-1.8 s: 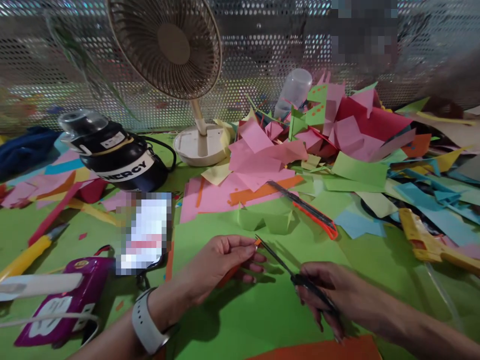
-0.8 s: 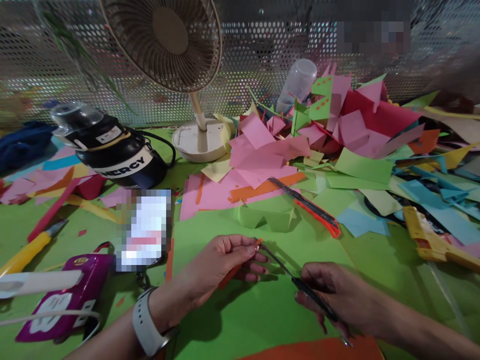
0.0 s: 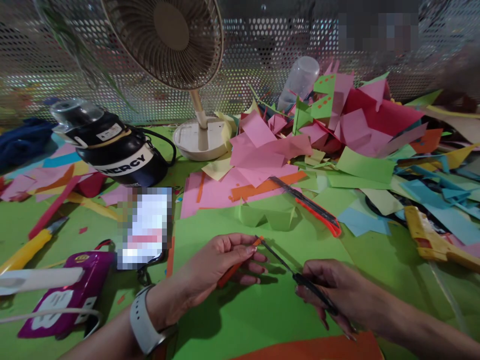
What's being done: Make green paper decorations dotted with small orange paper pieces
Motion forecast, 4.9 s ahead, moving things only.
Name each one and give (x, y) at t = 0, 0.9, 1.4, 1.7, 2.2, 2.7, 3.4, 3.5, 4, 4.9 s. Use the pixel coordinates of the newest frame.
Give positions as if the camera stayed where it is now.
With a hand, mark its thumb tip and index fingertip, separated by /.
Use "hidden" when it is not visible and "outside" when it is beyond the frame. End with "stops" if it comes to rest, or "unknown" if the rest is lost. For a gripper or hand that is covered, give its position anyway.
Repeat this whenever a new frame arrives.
right hand: (285, 290)/(305, 296) (287, 291)/(307, 297) (290, 295)/(311, 301) (288, 299)/(306, 299) (288, 304)/(308, 300) (288, 291)/(308, 296) (288, 289)/(308, 297) (289, 288)/(309, 296) (290, 295)/(309, 298) (288, 292)/(309, 297)

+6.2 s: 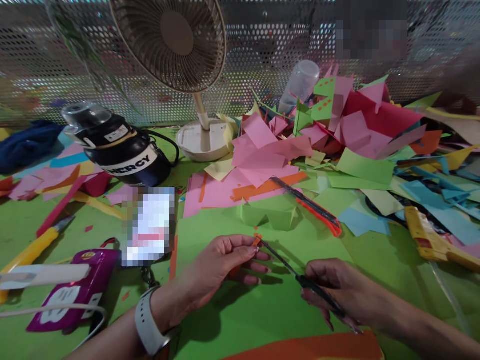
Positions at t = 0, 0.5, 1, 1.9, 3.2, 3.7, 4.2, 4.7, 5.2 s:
narrow orange paper strip: (241, 266) (241, 261) (242, 261) (254, 244) (256, 241) stops

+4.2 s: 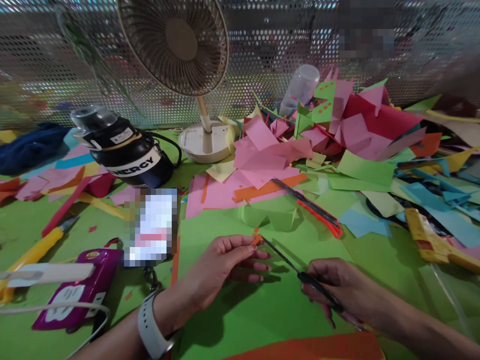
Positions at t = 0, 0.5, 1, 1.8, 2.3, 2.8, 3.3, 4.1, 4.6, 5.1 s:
right hand: (292, 284)/(313, 295) (293, 294)/(313, 298) (291, 293)/(310, 298) (293, 285)/(312, 293) (292, 294)/(312, 297) (291, 295)/(312, 298) (290, 289)/(311, 294) (294, 295)/(313, 298) (291, 295)/(312, 297) (290, 289)/(311, 294)

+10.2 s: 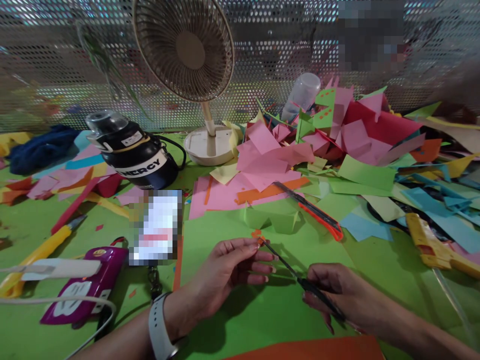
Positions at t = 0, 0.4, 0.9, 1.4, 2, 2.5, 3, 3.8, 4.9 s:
right hand: (294, 303)/(314, 300) (295, 296)/(312, 298) (295, 294)/(314, 299) (296, 301)/(311, 300) (297, 296)/(308, 298) stops

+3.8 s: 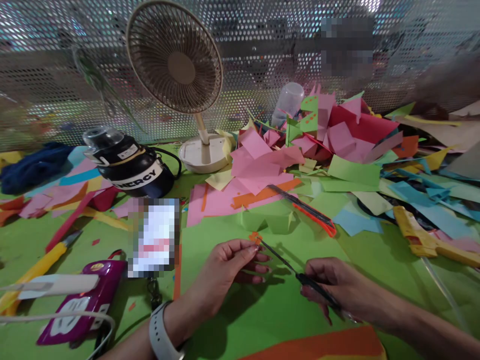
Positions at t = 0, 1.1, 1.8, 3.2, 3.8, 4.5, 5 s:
right hand: (293, 295)/(311, 294) (295, 294)/(309, 295) (295, 295)/(311, 296) (294, 295)/(311, 296) (294, 287)/(313, 295) (294, 312)/(314, 299) (293, 314)/(311, 301)

